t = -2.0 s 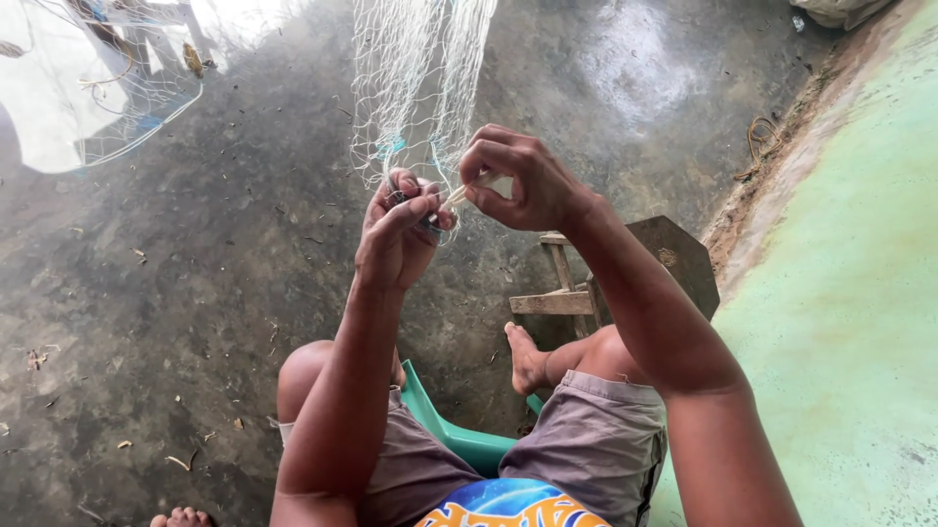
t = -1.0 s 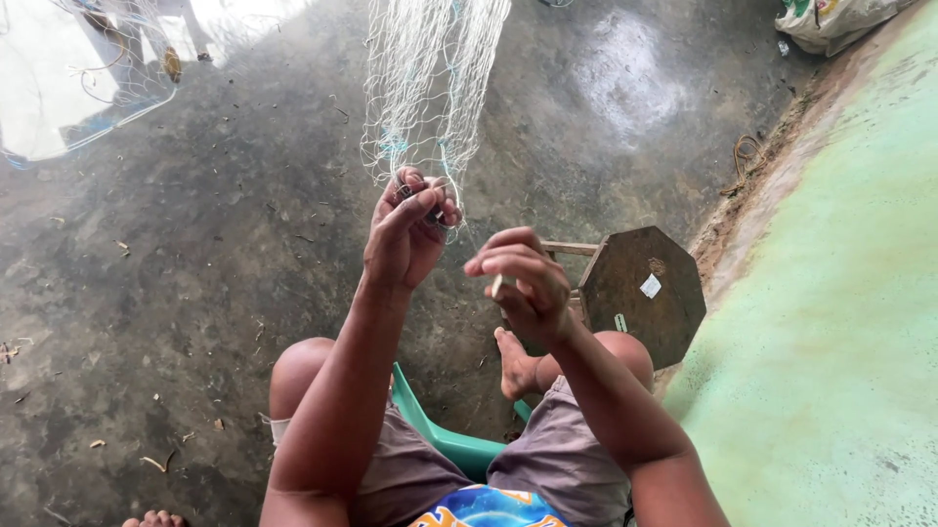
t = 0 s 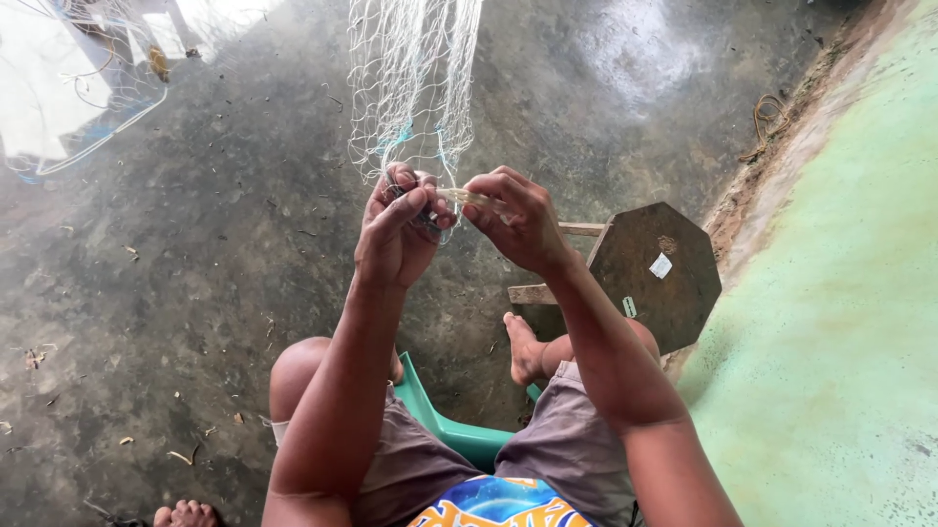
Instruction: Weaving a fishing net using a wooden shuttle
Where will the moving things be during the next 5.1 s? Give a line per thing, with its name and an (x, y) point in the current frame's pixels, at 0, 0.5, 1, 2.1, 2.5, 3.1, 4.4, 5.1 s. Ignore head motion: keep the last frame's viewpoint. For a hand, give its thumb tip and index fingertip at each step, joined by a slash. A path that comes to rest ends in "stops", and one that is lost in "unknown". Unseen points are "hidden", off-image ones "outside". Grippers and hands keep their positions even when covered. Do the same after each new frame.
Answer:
pale wooden netting shuttle: (472, 199) (464, 202) (451, 203) (540, 174) (569, 132) (605, 103) (549, 166) (490, 166)
white fishing net: (412, 88) (419, 79) (438, 74) (413, 75) (415, 77) (403, 80) (404, 72) (414, 75)
left hand: (422, 194)/(409, 182) (431, 197)/(420, 185) (445, 208)/(436, 195) (437, 197)/(419, 174) (429, 193)/(423, 174) (445, 192)/(420, 180) (418, 176)/(417, 172) (431, 184)/(429, 182)
right hand: (465, 205)/(468, 189) (452, 211)/(453, 193) (445, 204)/(453, 185) (549, 167)/(526, 157) (580, 118)/(553, 112) (618, 80)/(588, 91) (546, 160)/(528, 136) (480, 169)/(491, 161)

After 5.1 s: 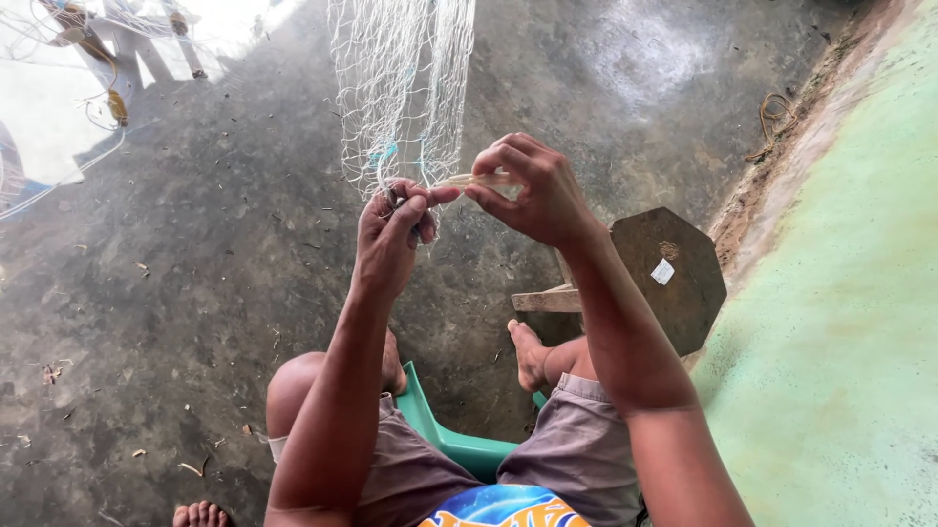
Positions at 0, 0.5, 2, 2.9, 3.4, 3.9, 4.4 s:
pale wooden netting shuttle: (478, 180) (456, 202) (452, 242) (473, 196) (492, 223) (550, 223) (553, 250)
white fishing net: (400, 94) (430, 93) (409, 93) (418, 91) (415, 94) (407, 99) (405, 100)
left hand: (421, 199)/(419, 197) (446, 211)/(445, 206) (434, 203)/(424, 201) (439, 209)/(430, 205) (435, 207)/(428, 206) (430, 205)/(425, 203) (424, 205)/(419, 202)
right hand: (468, 184)/(479, 175) (441, 214)/(453, 182) (460, 255)/(444, 250) (476, 205)/(478, 199) (496, 231)/(492, 212) (566, 230)/(556, 213) (571, 251)/(553, 238)

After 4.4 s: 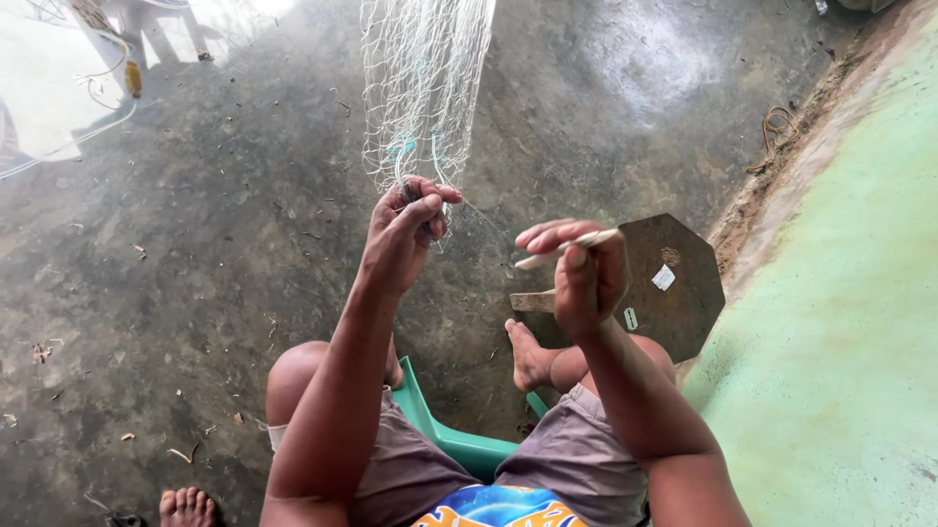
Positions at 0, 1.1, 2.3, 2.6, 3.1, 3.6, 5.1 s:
pale wooden netting shuttle: (566, 249) (520, 262) (466, 304) (530, 258) (581, 219) (578, 205) (484, 190)
white fishing net: (422, 92) (403, 98) (408, 102) (390, 86) (401, 67) (403, 54) (422, 94)
left hand: (436, 199)/(430, 196) (403, 202)/(409, 193) (437, 220)/(415, 206) (417, 198)/(395, 190) (433, 191)/(406, 184) (433, 193)/(404, 167) (451, 191)/(430, 173)
right hand: (585, 252)/(566, 238) (526, 259)/(511, 264) (459, 305)/(447, 310) (543, 250)/(522, 249) (604, 205)/(584, 203) (602, 197)/(582, 191) (482, 201)/(487, 184)

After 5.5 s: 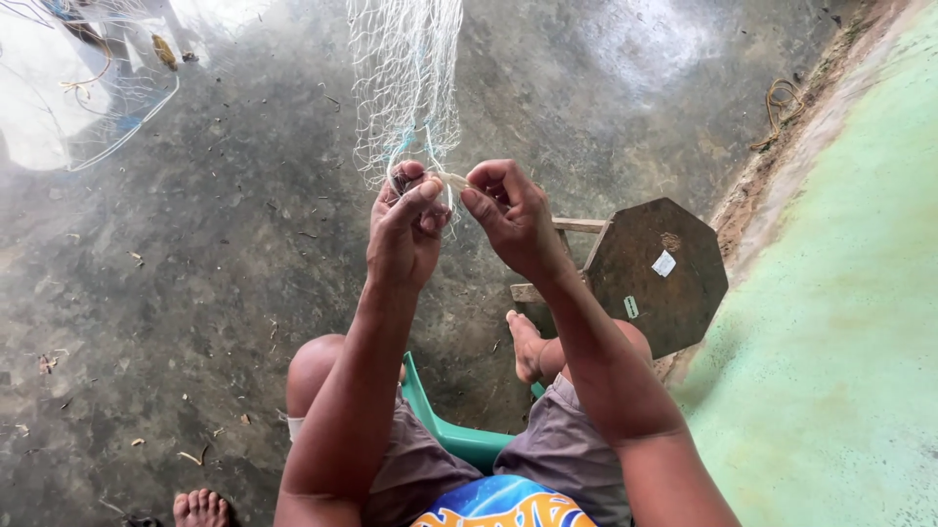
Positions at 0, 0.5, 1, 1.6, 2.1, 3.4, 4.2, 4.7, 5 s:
pale wooden netting shuttle: (460, 181) (458, 183) (532, 183) (494, 186) (482, 189) (520, 257) (462, 311) (459, 318) (492, 284)
white fishing net: (406, 85) (416, 81) (418, 78) (424, 82) (428, 84) (409, 89) (400, 100) (396, 104) (400, 92)
left hand: (435, 186)/(416, 168) (452, 194)/(429, 175) (458, 188)/(430, 171) (460, 188)/(436, 171) (463, 196)/(439, 179) (455, 182)/(426, 174) (438, 181)/(431, 182) (437, 179)/(432, 189) (429, 174)/(428, 182)
right hand: (464, 193)/(470, 182) (459, 184)/(464, 173) (526, 191)/(526, 163) (489, 199)/(487, 173) (478, 200)/(477, 175) (504, 257)/(488, 233) (453, 315)/(433, 307) (449, 313)/(436, 318) (488, 272)/(467, 282)

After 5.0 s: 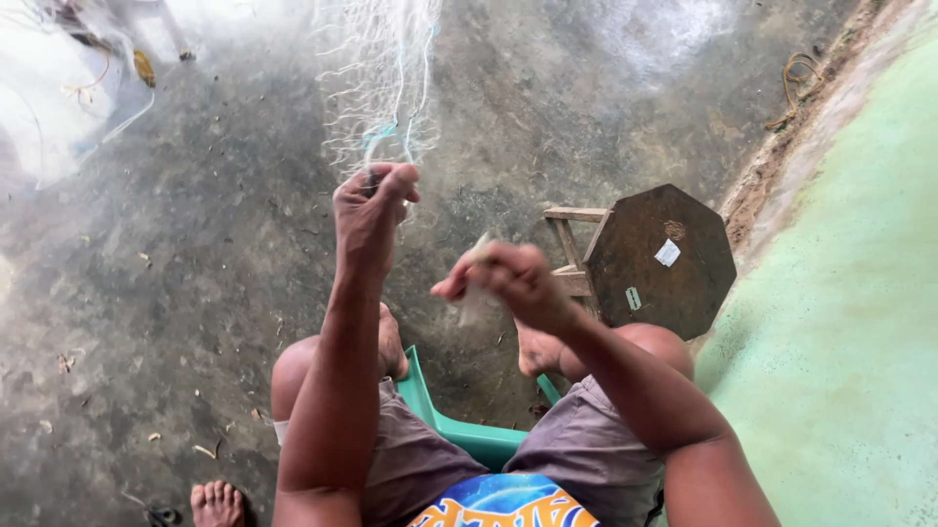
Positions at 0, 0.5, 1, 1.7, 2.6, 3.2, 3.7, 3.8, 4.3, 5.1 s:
pale wooden netting shuttle: (475, 281) (568, 198) (368, 184) hidden hidden (521, 247) (501, 240) (496, 238) (475, 231) hidden
white fishing net: (378, 85) (387, 52) (443, 66) (457, 92) (449, 90) (414, 49) (427, 29) (427, 36) (421, 57) (414, 58)
small razor blade: (633, 299) (633, 299) (633, 299) (633, 299) (638, 295) (625, 300) (500, 167) (491, 168) (498, 172) (489, 175)
left hand: (411, 169)/(412, 176) (439, 179)/(415, 150) (460, 191)/(443, 160) (457, 173)/(441, 152) (441, 177)/(422, 157) (450, 181)/(427, 153) (472, 191)/(455, 161) (468, 188)/(453, 161) (474, 198)/(463, 172) (470, 192)/(457, 172)
right hand: (469, 269)/(450, 279) (579, 165)/(564, 163) (539, 325)/(483, 354) outside (599, 307)/(649, 293) (622, 298)/(627, 293) (492, 175)/(497, 172) (485, 177)/(488, 174) (492, 178)/(489, 170) (486, 182)/(483, 180)

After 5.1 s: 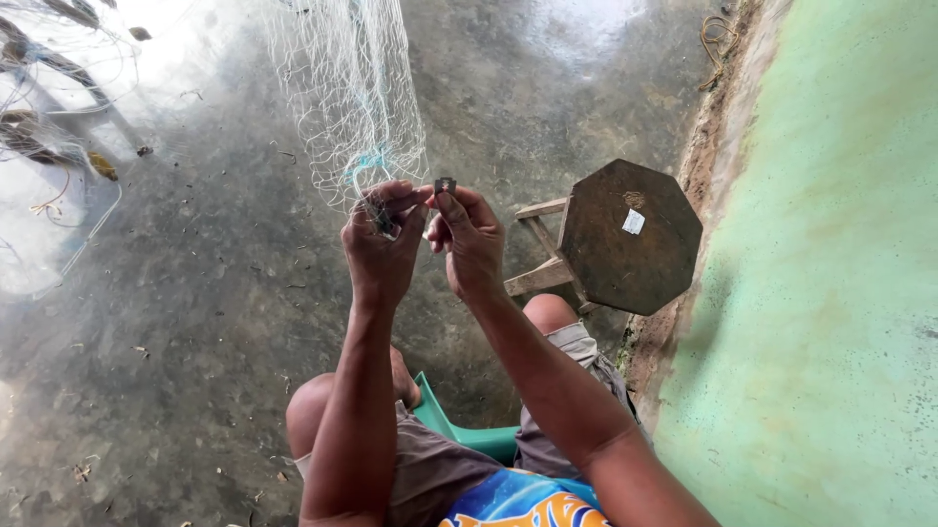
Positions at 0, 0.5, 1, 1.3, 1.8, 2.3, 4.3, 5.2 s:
pale wooden netting shuttle: hidden hidden (426, 245) (487, 249) (577, 255) (616, 247) (567, 315) hidden
white fishing net: (349, 100) (342, 106) (342, 107) (342, 104) (323, 119) (336, 121) (259, 4) (426, 86)
small razor blade: (444, 187) (443, 186) (441, 188) (429, 211) (643, 178) (624, 202) (576, 312) hidden
left hand: (429, 205)/(411, 189) (425, 207)/(408, 189) (423, 206)/(406, 189) (422, 208)/(402, 190) (349, 195)/(337, 194) (348, 203)/(333, 204) (331, 198)/(328, 197) (268, 221)/(263, 210)
right hand: (442, 194)/(439, 193) (443, 190)/(438, 191) (443, 192)/(438, 194) (436, 213)/(432, 213) (642, 189)/(640, 193) (623, 207)/(623, 209) (487, 421)/(473, 420) (635, 94)/(617, 98)

